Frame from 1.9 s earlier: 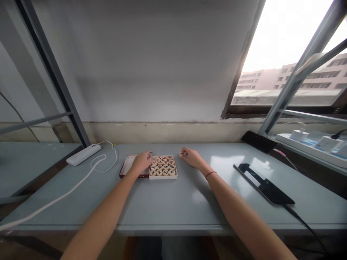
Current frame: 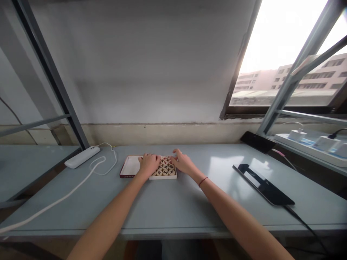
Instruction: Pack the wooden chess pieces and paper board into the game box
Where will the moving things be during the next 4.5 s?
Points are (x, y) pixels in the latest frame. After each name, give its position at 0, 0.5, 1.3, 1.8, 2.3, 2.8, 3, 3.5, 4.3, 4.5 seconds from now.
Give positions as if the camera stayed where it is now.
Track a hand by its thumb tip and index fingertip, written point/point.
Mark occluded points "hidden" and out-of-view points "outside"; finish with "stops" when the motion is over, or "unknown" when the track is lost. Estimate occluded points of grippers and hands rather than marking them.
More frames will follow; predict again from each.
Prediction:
round wooden chess piece: hidden (167, 154) (167, 156) (185, 155) stops
left hand: (160, 157)/(158, 162) (165, 153)/(165, 156) (165, 154)/(164, 150) (148, 156)/(147, 155) (150, 158)/(150, 155) (165, 158)/(161, 165) (165, 158)/(163, 161) (164, 157)/(165, 159) (164, 154)/(166, 152) (168, 153)/(168, 151)
right hand: (171, 157)/(172, 154) (167, 158)/(164, 153) (165, 160)/(163, 154) (188, 155)/(186, 153) (185, 156)/(184, 153) (173, 158)/(169, 155) (173, 158)/(168, 158) (172, 159)/(168, 158) (170, 158)/(169, 153) (168, 159)/(165, 153)

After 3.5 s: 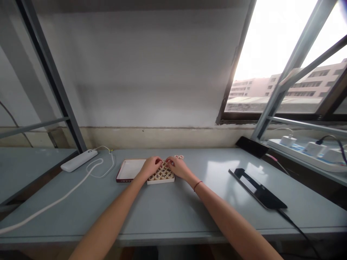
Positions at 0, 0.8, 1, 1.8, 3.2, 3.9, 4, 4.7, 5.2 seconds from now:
round wooden chess piece: hidden hidden (168, 159) (185, 155) stops
round wooden chess piece: hidden hidden hidden hidden hidden hidden (169, 161) (187, 151) (190, 159)
left hand: (162, 161)/(163, 163) (162, 158)/(163, 156) (165, 157)/(166, 155) (163, 161)/(162, 156) (152, 160)/(154, 159) (167, 163)/(169, 163) stops
right hand: (170, 163)/(165, 162) (168, 162)/(166, 157) (166, 163)/(163, 157) (181, 156)/(181, 153) (188, 157)/(187, 153) (172, 163)/(167, 160) (171, 163)/(166, 160) (187, 150)/(186, 151) (194, 155)/(192, 157)

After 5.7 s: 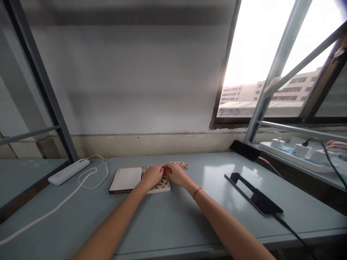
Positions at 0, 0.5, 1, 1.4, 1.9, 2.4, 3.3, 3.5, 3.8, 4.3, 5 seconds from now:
round wooden chess piece: hidden hidden hidden hidden hidden hidden hidden hidden (156, 166) (173, 170) (172, 169)
left hand: (163, 168)/(166, 168) (162, 163)/(164, 158) (150, 168)/(152, 171) (151, 172)/(152, 174) (150, 174)/(151, 174) (150, 177)/(153, 175) (148, 177)/(152, 178) (148, 176)/(149, 174) (158, 169)/(161, 162) (148, 178)/(148, 179) (158, 166)/(158, 168)
right hand: (168, 171)/(164, 172) (172, 158)/(171, 158) (189, 162)/(188, 163) (188, 167)/(186, 163) (188, 166)/(185, 162) (169, 165)/(165, 164) (158, 176)/(157, 180) (159, 174)/(156, 177) (158, 168)/(155, 166) (178, 170)/(178, 172) (160, 166)/(158, 167)

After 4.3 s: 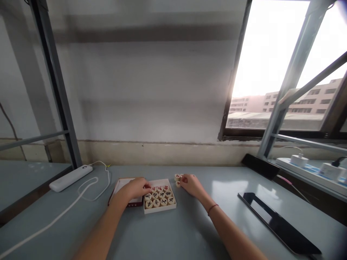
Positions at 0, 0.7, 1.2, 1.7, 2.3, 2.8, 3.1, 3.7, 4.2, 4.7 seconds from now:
left hand: (151, 191)/(151, 192) (163, 178)/(163, 181) (151, 187)/(149, 190) (150, 188)/(149, 191) (150, 185)/(150, 188) (151, 189)/(150, 189) (152, 185)/(152, 187) (148, 184)/(146, 188) (148, 190)/(150, 191) (150, 190)/(152, 191)
right hand: (184, 184)/(184, 186) (165, 179)/(163, 179) (183, 180)/(183, 184) (178, 185)/(178, 182) (180, 182)/(181, 179) (179, 178)/(180, 175) (182, 176)/(181, 174) (182, 176)/(180, 175) (186, 174)/(184, 173) (181, 182)/(180, 180)

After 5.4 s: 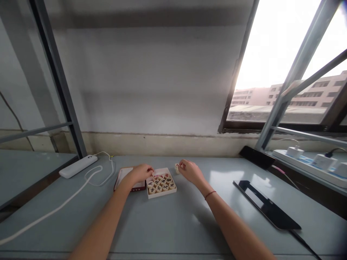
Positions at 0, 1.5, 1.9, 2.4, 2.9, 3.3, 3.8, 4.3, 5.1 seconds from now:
round wooden chess piece: hidden hidden (176, 164) (183, 171) stops
round wooden chess piece: hidden hidden hidden hidden hidden hidden hidden (167, 168) (177, 166)
left hand: (152, 172)/(154, 174) (159, 169)/(157, 169) (166, 167)/(166, 167) (153, 168)/(154, 169) (152, 169)/(153, 171) (153, 169)/(153, 171) (164, 174)/(161, 180) (168, 167)/(168, 165) (166, 170)/(165, 171)
right hand: (180, 167)/(180, 168) (180, 165)/(182, 171) (177, 163)/(176, 166) (184, 171)/(187, 171) (184, 171)/(185, 170) (179, 171)/(185, 168) (169, 174)/(165, 173) (169, 168)/(166, 170) (177, 168)/(179, 173)

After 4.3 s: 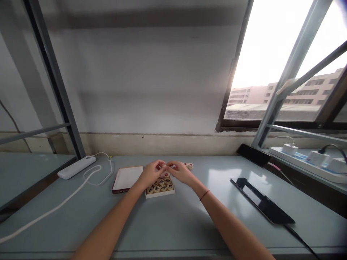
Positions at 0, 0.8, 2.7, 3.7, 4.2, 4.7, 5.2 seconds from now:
round wooden chess piece: (165, 167) (175, 165) hidden (187, 169) (187, 169) hidden hidden
left hand: (166, 167)/(166, 165) (164, 169)/(163, 170) (162, 176)/(161, 180) (168, 174)/(168, 172) (171, 176)/(170, 182) (172, 178)/(172, 183) (170, 177)/(173, 177)
right hand: (167, 167)/(164, 169) (176, 167)/(178, 172) unknown

